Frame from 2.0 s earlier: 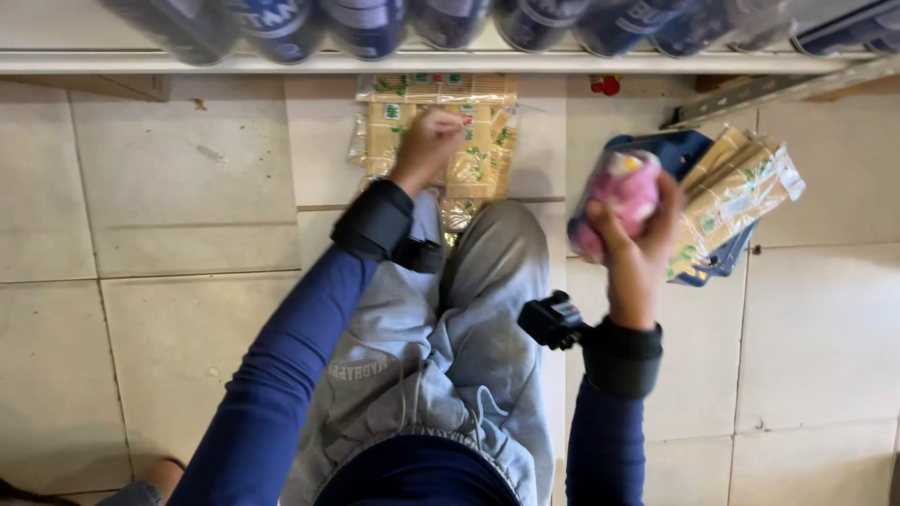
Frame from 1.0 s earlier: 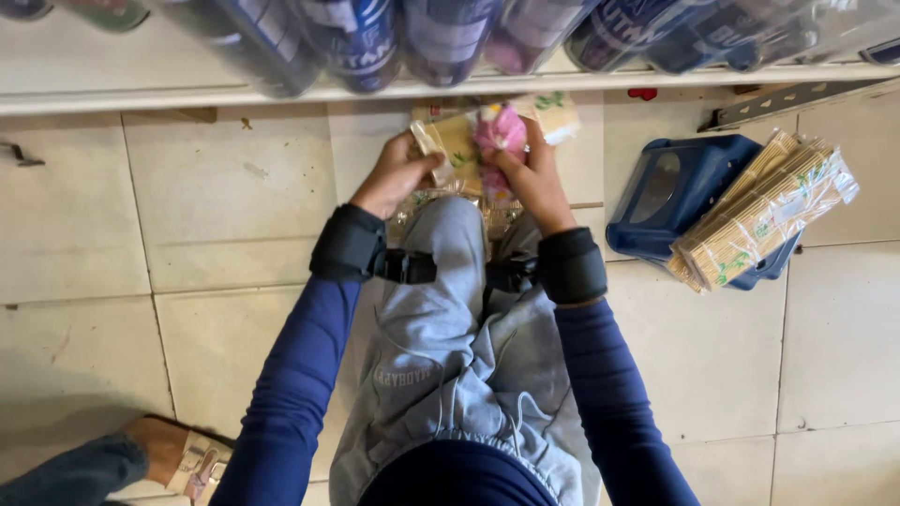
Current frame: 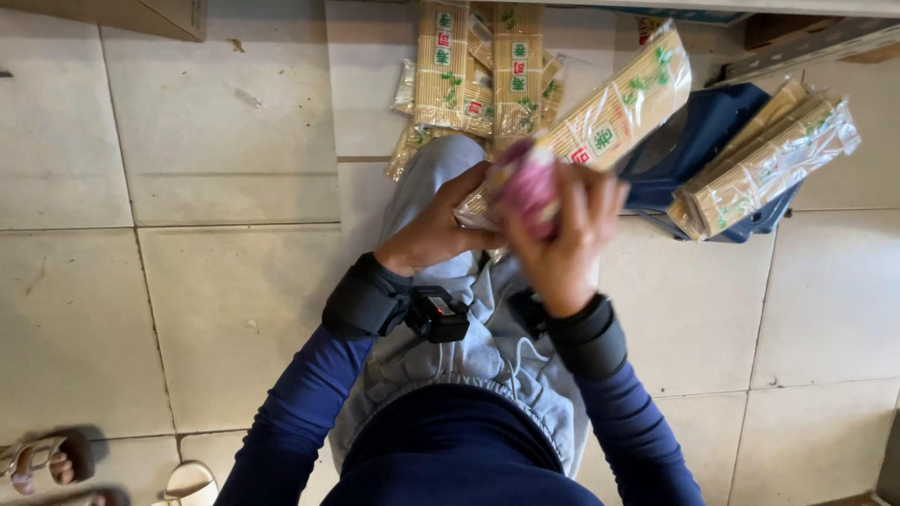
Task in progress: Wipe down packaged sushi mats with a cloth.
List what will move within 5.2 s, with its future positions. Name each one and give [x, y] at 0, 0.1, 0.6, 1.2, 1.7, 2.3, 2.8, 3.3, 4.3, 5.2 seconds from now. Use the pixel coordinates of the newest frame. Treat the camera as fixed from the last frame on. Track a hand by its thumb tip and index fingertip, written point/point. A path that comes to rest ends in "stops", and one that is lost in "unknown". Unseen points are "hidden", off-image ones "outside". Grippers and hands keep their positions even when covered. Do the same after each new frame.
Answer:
pink patterned cloth: [526, 187] [492, 217] [667, 136] [584, 174] [499, 220] [729, 175] [678, 216] [733, 212] [534, 208] [625, 188]
packaged bamboo sushi mat: [584, 141] [596, 145] [570, 193] [577, 165] [583, 162] [550, 191] [522, 195] [560, 221] [601, 180] [517, 208]
left hand: [503, 250]/[514, 181] [503, 241]/[509, 181] [488, 276]/[496, 225] [483, 267]/[486, 220] [482, 263]/[484, 197] [447, 243]/[455, 204] [383, 144]/[388, 127] [454, 207]/[472, 138] [493, 240]/[511, 198] [428, 236]/[442, 187]
right hand: [507, 206]/[556, 164] [473, 241]/[515, 189] [627, 144]/[693, 122] [544, 197]/[611, 156] [479, 242]/[522, 192] [785, 194]/[724, 139] [701, 233]/[689, 176] [726, 209]/[754, 192] [511, 229]/[571, 186] [589, 194]/[655, 169]

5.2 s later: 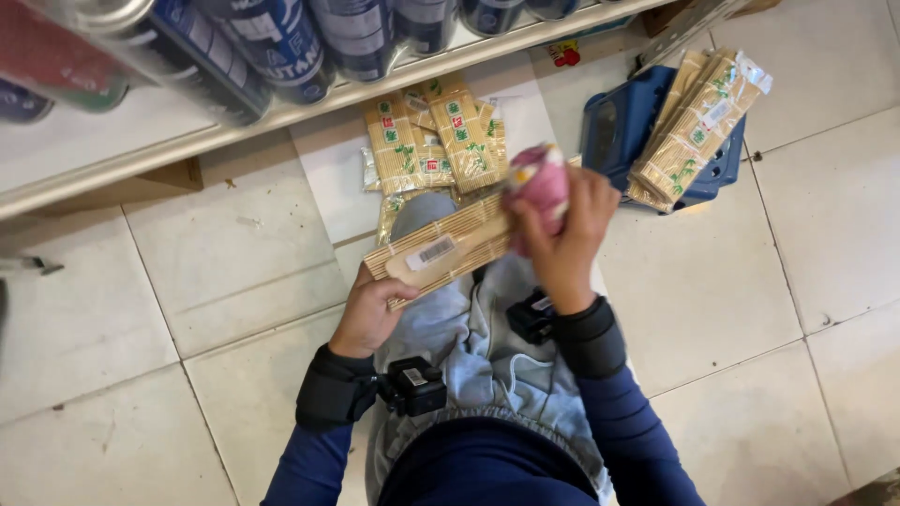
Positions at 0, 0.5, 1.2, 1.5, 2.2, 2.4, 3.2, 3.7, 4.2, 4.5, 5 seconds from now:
pink patterned cloth: [537, 193] [601, 230] [728, 303] [674, 267] [704, 165] [712, 166] [721, 178] [655, 141] [500, 147] [513, 141] [573, 155]
packaged bamboo sushi mat: [464, 239] [498, 241] [619, 190] [735, 146] [801, 82] [790, 75] [769, 84] [792, 66] stops
packaged bamboo sushi mat: [461, 131] [461, 131] [461, 131] [461, 131] [461, 131] [461, 131] [461, 131] [461, 131] [475, 126] [495, 104] [554, 180]
left hand: [408, 289]/[408, 245] [401, 268]/[418, 221] [540, 127]/[536, 87] [630, 94]/[633, 76] [663, 158]/[671, 108] [665, 158]/[665, 108] [679, 168]/[690, 103] [538, 121]/[528, 109] [472, 135]/[429, 134] [481, 135]/[473, 134] [548, 214]/[515, 164]
right hand: [512, 207]/[552, 170] [616, 223]/[610, 194] [759, 290]/[712, 248] [701, 250]/[675, 225] [717, 151]/[723, 152] [726, 153]/[732, 154] [743, 157]/[735, 158] [669, 121]/[658, 109] [506, 112]/[488, 124] [519, 105]/[506, 109] [576, 159]/[606, 132]

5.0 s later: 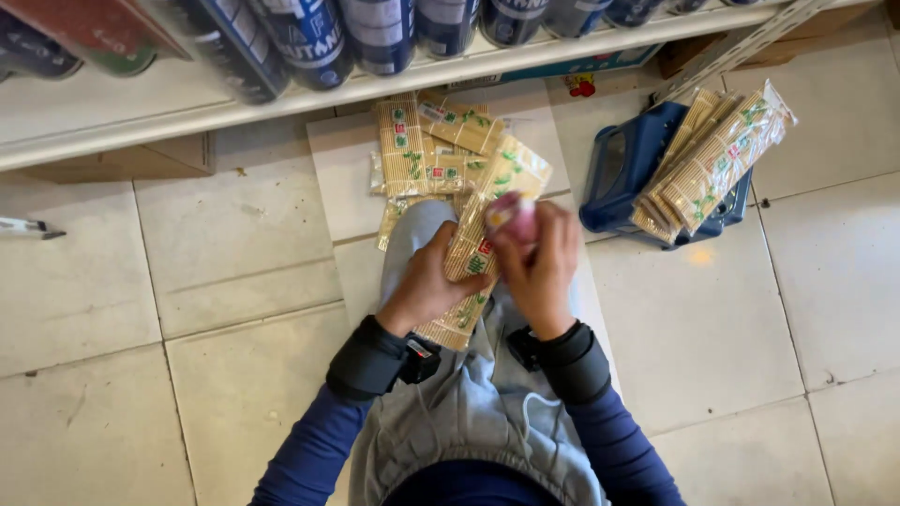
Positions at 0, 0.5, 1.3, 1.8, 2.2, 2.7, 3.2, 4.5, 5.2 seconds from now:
pink patterned cloth: [510, 221] [571, 231] [522, 270] [547, 244] [444, 307] [453, 321] [582, 237] [515, 316] [504, 315]
packaged bamboo sushi mat: [482, 246] [485, 331] [471, 350] [465, 355] [466, 344] [467, 339] [473, 362] [423, 362] [430, 368]
left hand: [487, 276]/[459, 220] [496, 366]/[474, 308] [484, 378]/[463, 312] [475, 383]/[457, 322] [476, 373]/[454, 301] [481, 368]/[455, 294] [484, 402]/[471, 328] [448, 341]/[447, 305] [437, 360]/[455, 322]
right hand: [513, 225]/[545, 202] [531, 243]/[594, 213] [503, 265]/[554, 248] [507, 256]/[563, 223] [423, 320]/[449, 284] [436, 332]/[471, 298] [540, 242]/[605, 219] [511, 319]/[523, 274] [492, 325]/[506, 296]

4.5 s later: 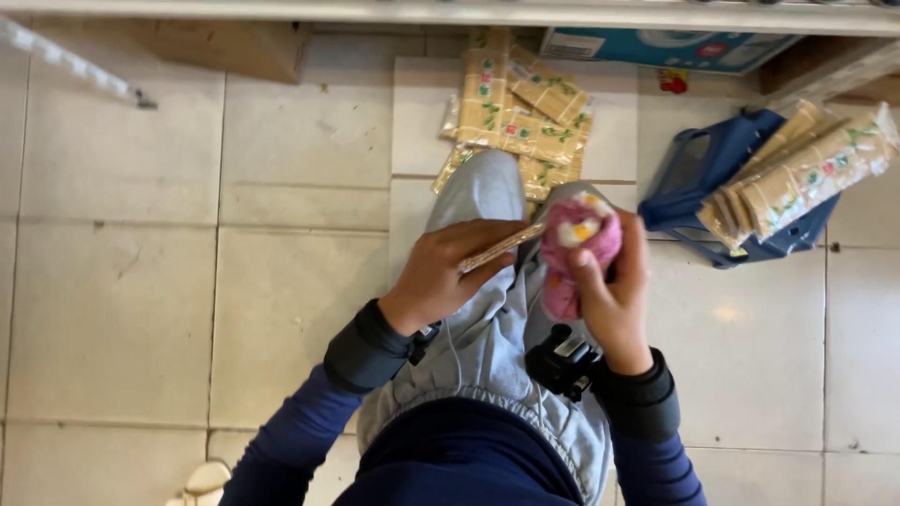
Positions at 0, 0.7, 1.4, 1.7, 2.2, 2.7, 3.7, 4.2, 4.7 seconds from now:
pink patterned cloth: [578, 249] [577, 234] [581, 227] [502, 270] [408, 211] [394, 211] [470, 207] [634, 180] [641, 220]
packaged bamboo sushi mat: [499, 247] [509, 262] [503, 248] [448, 231] [409, 238] [421, 225] [458, 222] [505, 239] [582, 185]
left hand: [511, 254]/[518, 220] [491, 275]/[522, 236] [490, 252]/[514, 226] [453, 254]/[440, 208] [357, 214]/[390, 209] [341, 227]/[371, 204] [376, 220]/[425, 186] [435, 257]/[476, 203] [579, 308]/[631, 250]
right hand: [575, 248]/[593, 212] [560, 245]/[585, 212] [563, 228]/[585, 195] [487, 285]/[494, 238] [393, 217]/[418, 187] [378, 220]/[407, 187] [448, 217]/[490, 187] [656, 156]/[657, 148] [612, 241]/[646, 191]

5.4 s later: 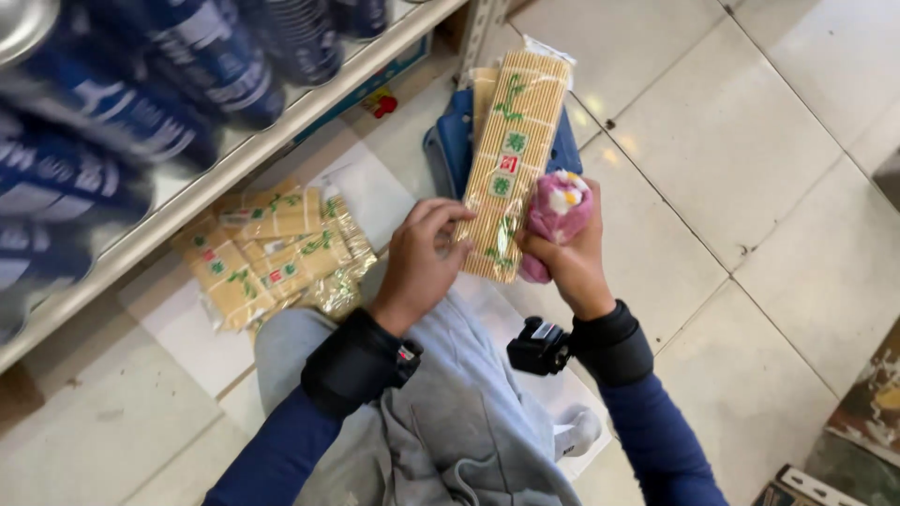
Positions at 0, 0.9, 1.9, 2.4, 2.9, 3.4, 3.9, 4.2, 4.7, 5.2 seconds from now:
pink patterned cloth: [557, 218] [589, 160] [306, 203] [321, 237] [247, 440] [262, 362] [228, 425] [282, 323] [209, 452] [270, 368]
packaged bamboo sushi mat: [512, 163] [542, 126] [535, 149] stops
packaged bamboo sushi mat: [270, 214] [270, 214] [264, 220] [270, 227] [273, 400] [264, 449] [264, 435] [238, 457] [227, 450] [204, 451]
left hand: [472, 246]/[472, 215] [500, 192]/[505, 152] [273, 226]/[279, 224] [282, 247]/[252, 236] [231, 450]/[232, 423] [227, 497]/[224, 470] [224, 487]/[227, 466] [214, 496]/[189, 475] [168, 497]/[164, 497] [213, 475]/[182, 441]
right hand: [518, 238]/[559, 181] [557, 173]/[607, 130] [281, 210]/[295, 181] [303, 268]/[308, 218] [232, 481]/[239, 397] [257, 380]/[260, 348] [222, 451]/[225, 407] [270, 333]/[292, 312] [191, 473]/[202, 421] [246, 377]/[262, 335]

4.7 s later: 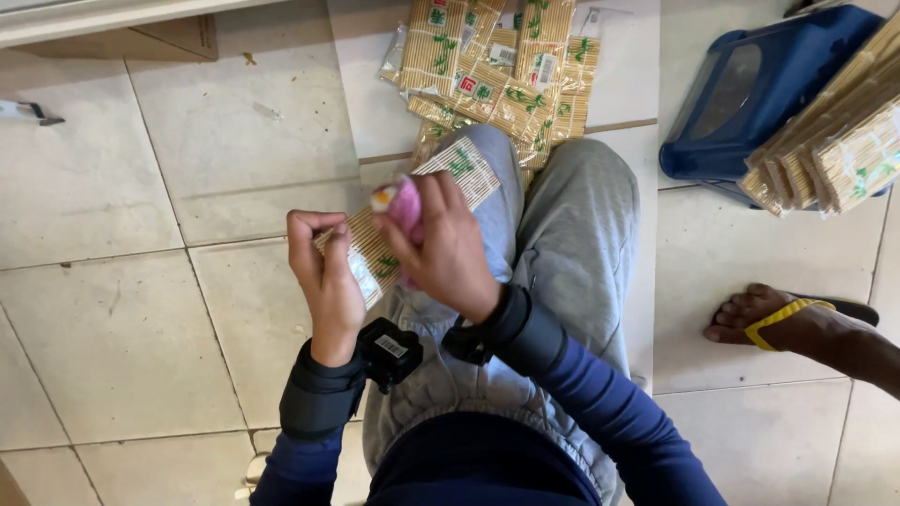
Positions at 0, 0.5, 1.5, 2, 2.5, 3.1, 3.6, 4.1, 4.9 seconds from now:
pink patterned cloth: [399, 214] [472, 170] [426, 220] [576, 144] [617, 240] [517, 283] [511, 304] [508, 283] [479, 273]
packaged bamboo sushi mat: [408, 222] [409, 212] [408, 261] [415, 250] [451, 262] [451, 276] [450, 318] [448, 299] [423, 284]
left hand: [339, 227]/[337, 226] [404, 239]/[383, 188] [384, 292]/[400, 245] [349, 297]/[347, 256] [368, 248]/[339, 197] [482, 290]/[443, 203] [458, 277]/[444, 219] [457, 258]/[449, 204] [416, 220]/[434, 210]
right hand: [378, 222]/[405, 181] [451, 164]/[480, 131] [401, 228]/[425, 183] [571, 118]/[583, 98] [574, 287]/[576, 197] [478, 318]/[507, 232] [467, 361]/[477, 263] [465, 336]/[469, 244] [438, 326]/[453, 228]

